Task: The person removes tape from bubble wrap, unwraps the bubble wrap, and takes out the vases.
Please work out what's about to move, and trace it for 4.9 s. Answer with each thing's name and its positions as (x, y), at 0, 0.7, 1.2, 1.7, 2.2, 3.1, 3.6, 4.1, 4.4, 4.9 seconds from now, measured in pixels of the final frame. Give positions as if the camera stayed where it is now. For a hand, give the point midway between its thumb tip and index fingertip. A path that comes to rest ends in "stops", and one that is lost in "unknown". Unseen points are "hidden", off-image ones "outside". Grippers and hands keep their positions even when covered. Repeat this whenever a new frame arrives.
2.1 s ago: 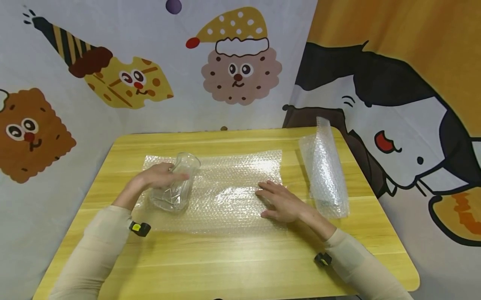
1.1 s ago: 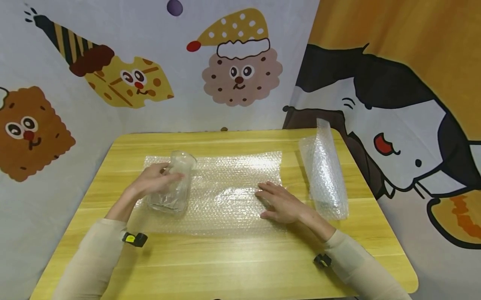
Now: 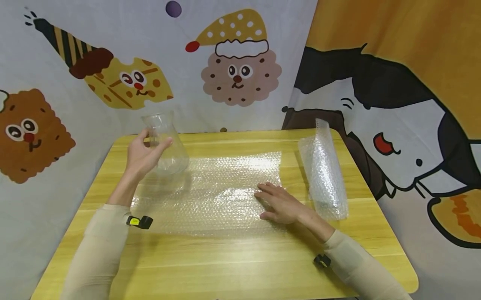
clear flared glass vase: (166, 145) (172, 128) (175, 128) (178, 130) stops
left hand: (164, 134) (174, 123) (176, 122) (178, 124) (177, 126) (175, 128) (177, 130) (172, 128) (167, 130) (167, 140)

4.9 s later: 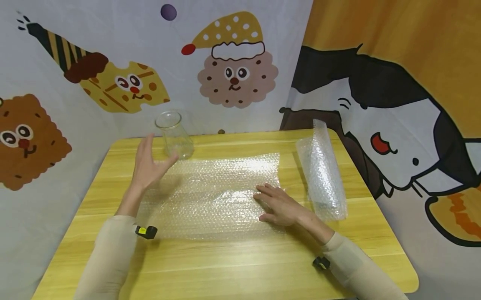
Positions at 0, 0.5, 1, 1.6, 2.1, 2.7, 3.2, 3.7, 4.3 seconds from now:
left hand: (164, 143) (185, 166) (202, 190) (206, 203) (229, 195) (267, 174) (287, 165) (308, 171) (316, 174)
right hand: (258, 208) (258, 208) (258, 208) (258, 211) (264, 204) (294, 180) (323, 165) (332, 162) (333, 164)

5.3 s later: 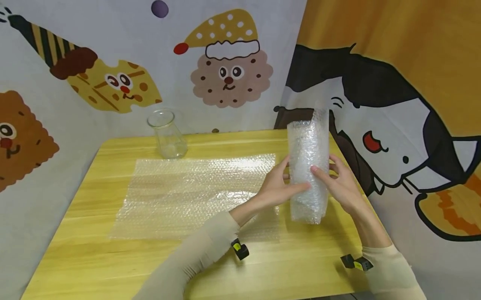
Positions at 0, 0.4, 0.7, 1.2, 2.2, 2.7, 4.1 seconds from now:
bubble wrap sheet: (309, 170) (283, 173) (266, 179) (242, 189) (229, 194) (230, 196) (238, 196)
pale blue ribbed glass vase: (309, 173) (283, 177) (265, 182) (241, 191) (228, 195) (229, 198) (237, 198)
left hand: (302, 167) (276, 170) (258, 176) (232, 183) (219, 189) (221, 191) (226, 180)
right hand: (321, 160) (296, 165) (279, 170) (254, 177) (239, 184) (242, 186) (254, 189)

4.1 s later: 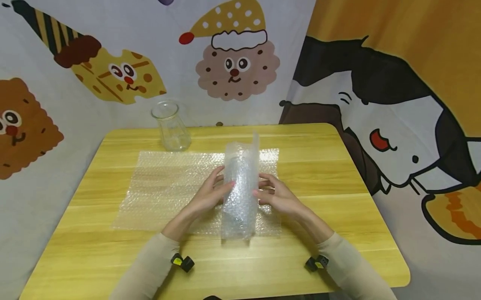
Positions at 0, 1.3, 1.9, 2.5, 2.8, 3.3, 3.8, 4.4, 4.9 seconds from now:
bubble wrap sheet: (240, 191) (248, 191) stops
left hand: (229, 174) (242, 171) (241, 172) (240, 172) (239, 173) (236, 173) (233, 176) (229, 177) (225, 178)
right hand: (257, 184) (258, 169) (263, 170) (267, 170) (270, 169) (283, 173) (289, 180) (293, 172) (261, 191)

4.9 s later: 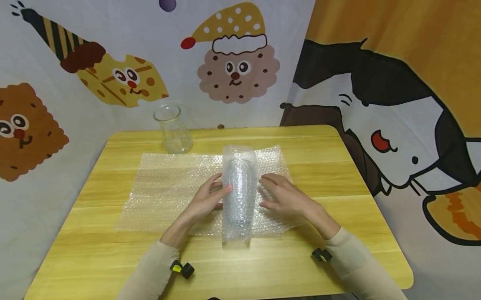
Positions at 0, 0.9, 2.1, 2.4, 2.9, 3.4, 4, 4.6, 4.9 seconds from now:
bubble wrap sheet: (253, 193) (253, 194) (249, 194) (248, 194) (246, 194) (244, 195) stops
pale blue ribbed glass vase: (239, 193) (238, 194) (230, 194) (226, 194) (220, 194) (217, 193) (222, 193) (219, 193) (215, 193)
left hand: (227, 180) (239, 177) (241, 189) (232, 189) (220, 189) (212, 189) (232, 190) (229, 190) (220, 189)
right hand: (262, 193) (258, 203) unknown

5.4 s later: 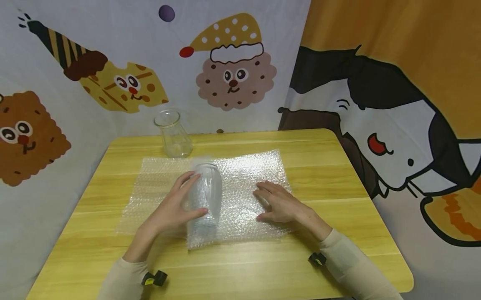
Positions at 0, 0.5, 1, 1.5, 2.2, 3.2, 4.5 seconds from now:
bubble wrap sheet: (238, 198) (236, 198) (234, 198) (234, 199) (233, 200) (222, 200) (219, 199)
pale blue ribbed glass vase: (206, 197) (200, 196) (197, 196) (199, 197) (198, 197) (185, 199) (186, 198)
left hand: (204, 192) (192, 195) (185, 197) (195, 198) (198, 197) (178, 184) (183, 182)

